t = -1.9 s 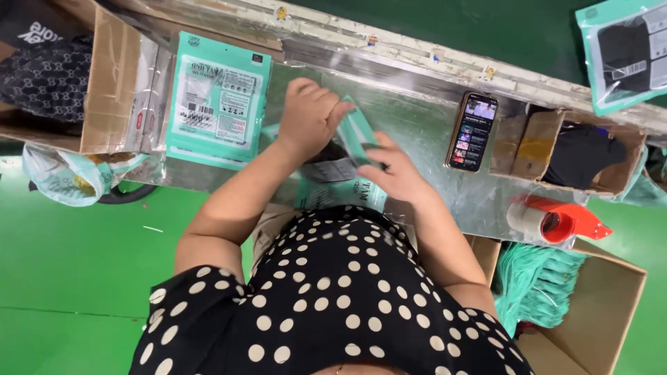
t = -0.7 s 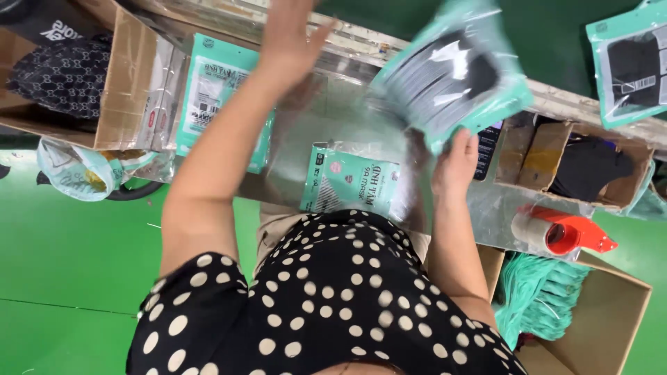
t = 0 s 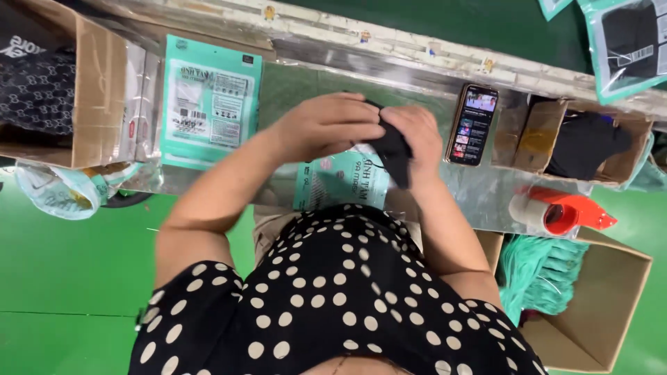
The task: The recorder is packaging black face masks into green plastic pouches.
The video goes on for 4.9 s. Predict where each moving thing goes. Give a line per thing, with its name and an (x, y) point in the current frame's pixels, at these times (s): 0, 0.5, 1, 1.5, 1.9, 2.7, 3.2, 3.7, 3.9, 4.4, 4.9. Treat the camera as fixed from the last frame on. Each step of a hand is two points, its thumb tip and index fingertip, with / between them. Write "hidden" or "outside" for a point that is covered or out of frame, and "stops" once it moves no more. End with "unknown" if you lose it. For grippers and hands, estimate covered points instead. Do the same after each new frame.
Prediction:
green plastic mask pouch: (211, 102) (211, 102) (211, 102) (211, 102) (206, 127) (424, 136) (454, 213) (459, 209) (498, 211) (428, 194) (402, 181)
stack of black face masks: (388, 144) (388, 141) (379, 138) (368, 152) (380, 131) (396, 131) (328, 173) (335, 178) (354, 181) (358, 181) (341, 171)
left hand: (345, 138)/(369, 119) (356, 143)/(359, 104) (359, 165)/(354, 86) (342, 140)/(353, 116) (231, 77)/(220, 69) (351, 145)/(360, 124) (352, 134)/(348, 137) (358, 151)/(360, 139) (372, 151)/(372, 142) (370, 158)/(371, 153) (344, 143)/(341, 140)
right hand: (384, 140)/(396, 117) (372, 171)/(420, 115) (375, 144)/(420, 96) (371, 141)/(373, 121) (365, 149)/(370, 132) (368, 155)/(367, 143) (338, 174)/(338, 166) (351, 172)/(348, 166) (362, 177)/(373, 154) (368, 166)/(370, 158) (368, 170)/(378, 166)

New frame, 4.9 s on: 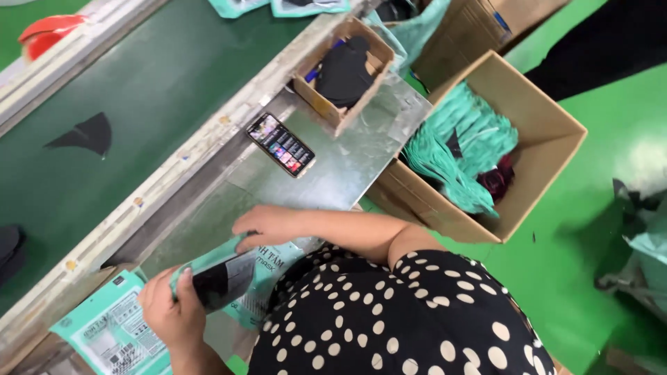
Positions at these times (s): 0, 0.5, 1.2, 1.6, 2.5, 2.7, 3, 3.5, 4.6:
green plastic mask pouch: (221, 276) (220, 269) outside outside outside outside outside outside hidden
green plastic mask pouch: (113, 331) (113, 331) (113, 331) (113, 331) (113, 331) (100, 339) (106, 345) (125, 333) outside
stack of black face masks: (8, 253) (8, 253) outside (21, 272) (187, 276) (196, 252) (179, 268) (175, 278) outside
left hand: (192, 271)/(189, 271) (191, 267)/(186, 266) (45, 219)/outside (105, 250)/(93, 228) (185, 255)/(174, 239) (105, 277)/(89, 277) (101, 294)/(90, 302) (218, 274)/(221, 261) (209, 261)/(202, 259)
right hand: (241, 255)/(248, 239) (250, 243)/(251, 233) (259, 216)/(254, 210) (230, 237)/(208, 206) (249, 229)/(232, 216) (259, 223)/(255, 215) (246, 220)/(235, 206) (239, 235)/(234, 223) (222, 241)/(218, 240)

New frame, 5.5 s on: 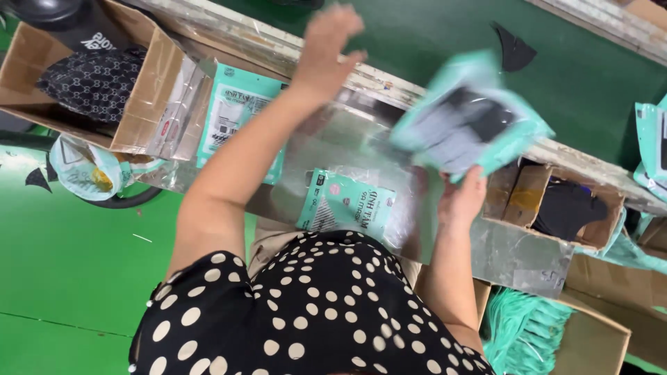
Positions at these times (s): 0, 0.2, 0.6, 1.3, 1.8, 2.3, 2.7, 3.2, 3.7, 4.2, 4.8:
green plastic mask pouch: (469, 120) (613, 91) (613, 91) (613, 91) (613, 91) (613, 91) (613, 91) hidden hidden hidden hidden
green plastic mask pouch: (240, 117) (240, 117) (240, 117) (240, 117) (261, 120) (354, 116) (393, 150) (421, 174) (429, 189) (455, 184) (525, 213)
stack of black face masks: (474, 115) (604, 92) (604, 92) (604, 92) (604, 92) (604, 92) (604, 92) hidden hidden hidden hidden
stack of black face masks: hidden outside (407, 157) (387, 154) (387, 164) (409, 149) (400, 163) (376, 184) (377, 194) (377, 186) (391, 195)
left hand: (361, 62)/(357, 34) outside (383, 151)/(409, 138) (356, 160)/(371, 134) (267, 91)/(258, 83) (342, 162)/(350, 159) (363, 155)/(364, 140) (372, 160)/(372, 153) (368, 176)/(367, 168) (361, 164)/(362, 159) (369, 165)/(369, 163)
right hand: (463, 166)/(457, 162) (447, 172)/(440, 166) (406, 170)/(430, 142) (375, 186)/(392, 160) (389, 186)/(386, 172) (382, 167)/(389, 154) (373, 176)/(374, 163) (351, 190)/(354, 183) (368, 179)/(369, 174) (372, 185)/(374, 174) (370, 178)/(377, 175)

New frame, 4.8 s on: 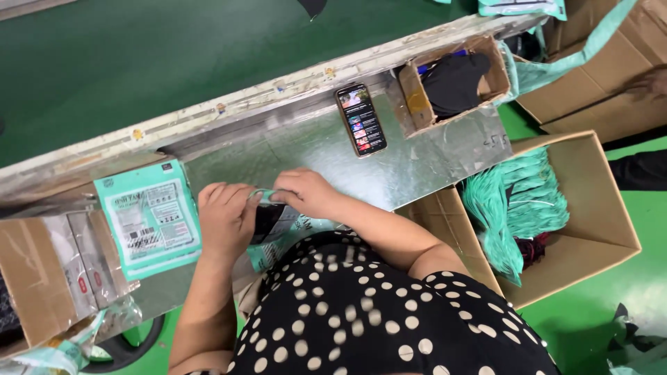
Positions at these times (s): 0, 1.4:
green plastic mask pouch: (269, 217) (310, 205)
left hand: (257, 196)/(255, 194) (305, 187)/(301, 182)
right hand: (275, 199)/(280, 192) (322, 187)/(319, 177)

